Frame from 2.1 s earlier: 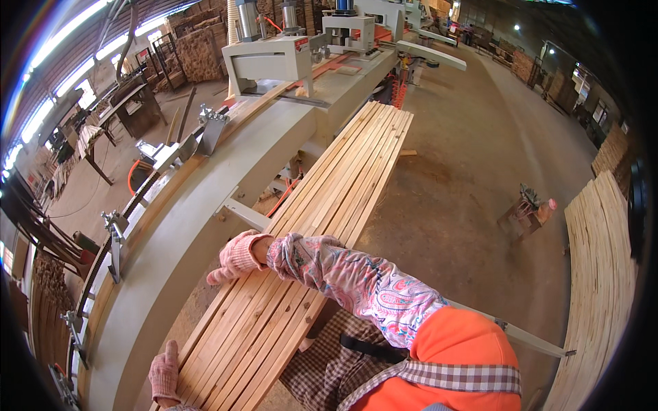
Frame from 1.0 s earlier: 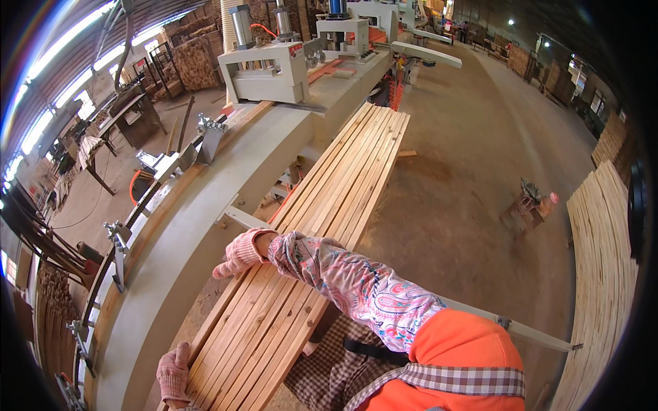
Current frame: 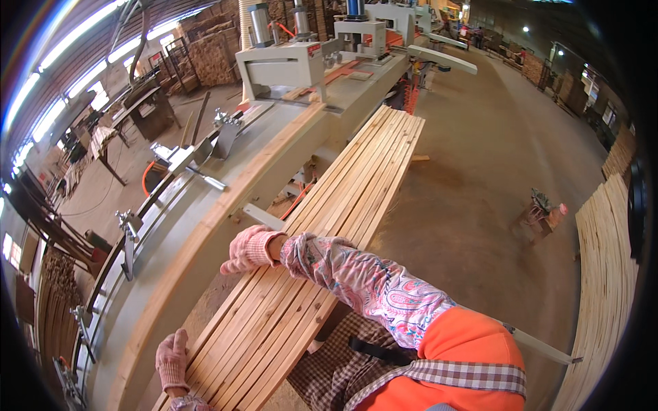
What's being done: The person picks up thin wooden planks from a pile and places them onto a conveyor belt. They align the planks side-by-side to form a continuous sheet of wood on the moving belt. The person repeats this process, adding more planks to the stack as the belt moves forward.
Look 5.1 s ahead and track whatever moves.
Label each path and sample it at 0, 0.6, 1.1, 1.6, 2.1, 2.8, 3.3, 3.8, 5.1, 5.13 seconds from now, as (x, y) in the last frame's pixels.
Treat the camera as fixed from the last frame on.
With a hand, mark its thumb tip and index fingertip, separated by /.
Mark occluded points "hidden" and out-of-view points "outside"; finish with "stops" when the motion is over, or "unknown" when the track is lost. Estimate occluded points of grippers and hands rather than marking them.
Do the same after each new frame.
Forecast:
row of thin wooden planks: (288, 292) (288, 292) (281, 293) (276, 296) (252, 331) (237, 354) (233, 362) (200, 405) (251, 343) (251, 343)
thin wooden plank: (193, 244) (225, 284) (234, 284) hidden hidden hidden hidden hidden hidden hidden
thin wooden plank: hidden hidden hidden (117, 291) (117, 291) (117, 291) (117, 291) (117, 291) (204, 320) (201, 323)
left hand: (181, 331)/(183, 342) (166, 347)/(167, 342) (169, 345)/(171, 361) (174, 358)/(171, 348) (186, 354)/(185, 348) (187, 345)/(188, 348) (189, 339)/(185, 336) (183, 326)/(183, 338) (187, 337)/(155, 318) (183, 350)/(151, 333)
right hand: (226, 271)/(243, 261) (220, 276)/(219, 257) (217, 277)/(216, 258) (223, 274)/(244, 266) (229, 268)/(245, 263) (227, 270)/(237, 262) (230, 255)/(234, 252) (232, 247)/(245, 241) (225, 247)/(229, 240) (210, 268)/(219, 256)

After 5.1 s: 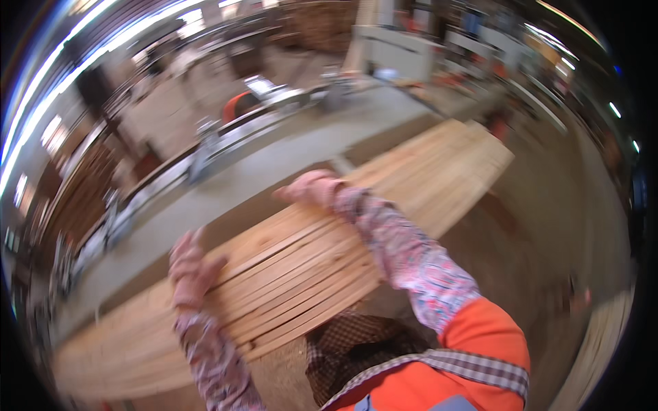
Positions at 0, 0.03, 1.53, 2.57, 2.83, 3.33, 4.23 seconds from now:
row of thin wooden planks: (298, 283) (298, 283) (342, 249) (311, 261) (300, 271) (294, 282) (283, 285)
thin wooden plank: hidden hidden (218, 150) (218, 150) (218, 150) (218, 150) (245, 209)
left hand: (233, 249)/(210, 218) (221, 261)/(196, 230) (215, 259)/(217, 251) (233, 242)/(224, 253) (230, 235)/(224, 254) (231, 233)/(223, 248) (235, 236)/(211, 216)
right hand: (311, 185)/(315, 182) (289, 197)/(299, 191) (303, 192)/(330, 197) (308, 204)/(329, 205) (312, 207)/(326, 198) (301, 194)/(308, 188) (291, 188)/(291, 170)

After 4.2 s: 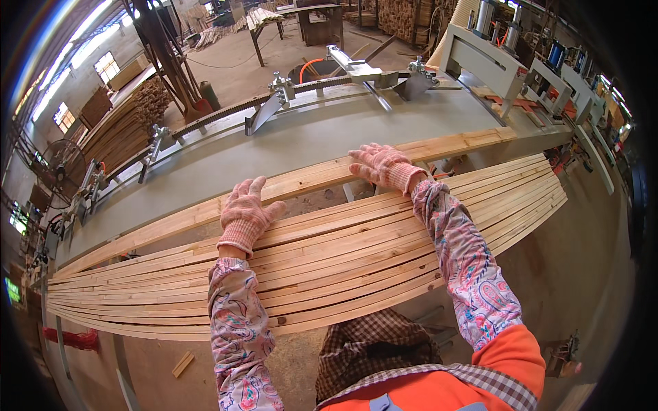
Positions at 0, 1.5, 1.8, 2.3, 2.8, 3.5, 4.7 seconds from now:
row of thin wooden planks: (319, 265) (391, 240) (393, 239) (400, 238) (390, 239) (402, 242) (402, 242)
thin wooden plank: (303, 180) (358, 194) (358, 195) (358, 194) hidden hidden hidden
left hand: (282, 205)/(259, 179) (270, 201)/(257, 207) (270, 201)/(258, 207) (270, 202)/(259, 207) (270, 200)/(254, 212) (266, 193)/(250, 212) (267, 202)/(249, 181)
right hand: (350, 168)/(352, 149) (351, 183)/(370, 180) (353, 182)/(372, 179) (357, 184)/(372, 182) (362, 170)/(377, 169) (361, 147)/(366, 149) (352, 159)/(360, 139)

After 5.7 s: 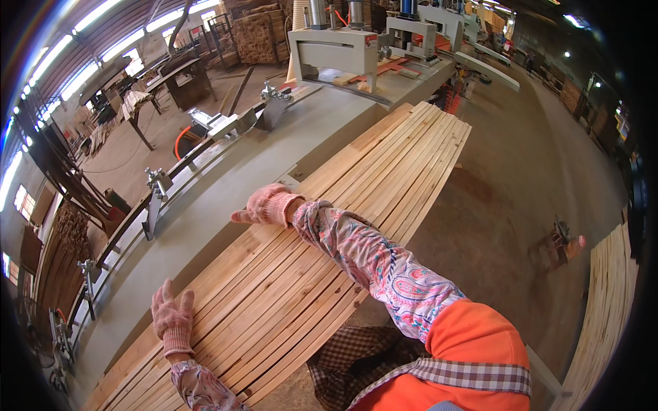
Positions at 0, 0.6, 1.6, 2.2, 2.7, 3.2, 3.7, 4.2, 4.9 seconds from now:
thin wooden plank: (231, 259) (245, 251) (240, 256) (246, 255) hidden hidden hidden hidden hidden
thin wooden plank: hidden hidden (179, 195) (179, 195) (179, 195) (179, 195) (179, 195) (223, 249) (238, 250)
left hand: (188, 294)/(166, 283) (188, 294)/(179, 293) (189, 295)/(187, 297) (183, 291)/(181, 313) (184, 293)/(181, 312) (183, 288)/(179, 299) (184, 290)/(181, 296) (185, 291)/(166, 281) (185, 291)/(181, 296)
right hand: (234, 216)/(258, 209) (236, 231)/(266, 220) (241, 216)/(271, 210) (247, 230)/(263, 216) (247, 231)/(266, 218) (245, 225)/(267, 214) (236, 204)/(258, 201) (232, 222)/(244, 208) (236, 226)/(267, 217)

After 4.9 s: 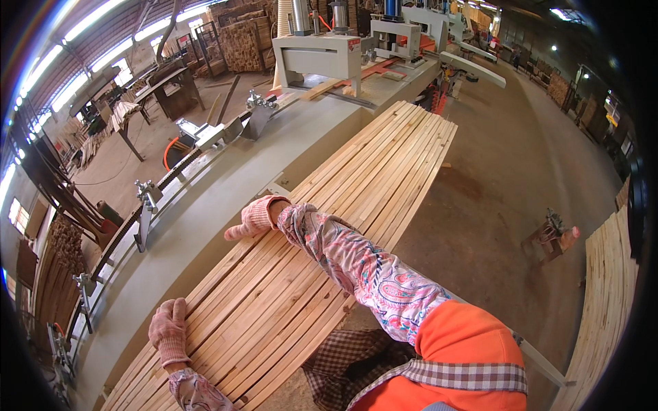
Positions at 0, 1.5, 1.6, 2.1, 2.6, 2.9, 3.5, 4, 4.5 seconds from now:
row of thin wooden planks: (288, 286) (260, 323) (237, 362) (215, 383) (225, 385) (218, 384) (233, 393) (282, 334) (282, 334)
thin wooden plank: hidden (126, 276) (126, 276) (126, 276) (126, 276) (126, 276) (126, 276) (199, 281) (222, 257)
left hand: (179, 303)/(175, 307) (186, 324)/(183, 306) (192, 321)/(188, 304) (170, 340)/(167, 350) (167, 347)/(169, 361) (163, 347)/(167, 363) (167, 360)/(171, 372) (169, 320)/(167, 307) (171, 308)/(168, 329)
right hand: (225, 237)/(255, 226) (237, 231)/(244, 229) (239, 238)/(236, 235) (231, 271)/(246, 259) (229, 286)/(247, 276) (227, 288)/(246, 278) (228, 297)/(244, 288) (211, 298)/(224, 291) (203, 304)/(203, 281)

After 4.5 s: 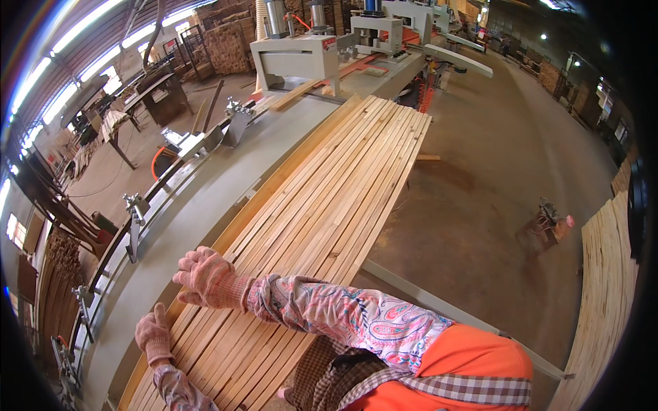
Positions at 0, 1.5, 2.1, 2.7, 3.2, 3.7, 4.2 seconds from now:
row of thin wooden planks: (288, 267) (291, 265) (289, 262) (258, 320) (265, 315) stops
thin wooden plank: hidden (161, 207) (161, 207) (161, 207) (161, 207) (191, 263) (206, 282)
left hand: (160, 305)/(158, 324) (164, 330)/(163, 328) (168, 324)/(168, 328) (167, 305)/(173, 321) (172, 304)/(161, 305) (171, 302)/(150, 297) (164, 301)/(149, 299)
right hand: (183, 299)/(182, 279) (196, 287)/(210, 282) (206, 285)/(218, 279) (204, 267)/(221, 258) (204, 241)/(206, 222) (198, 239)/(202, 225) (199, 243)/(221, 232)

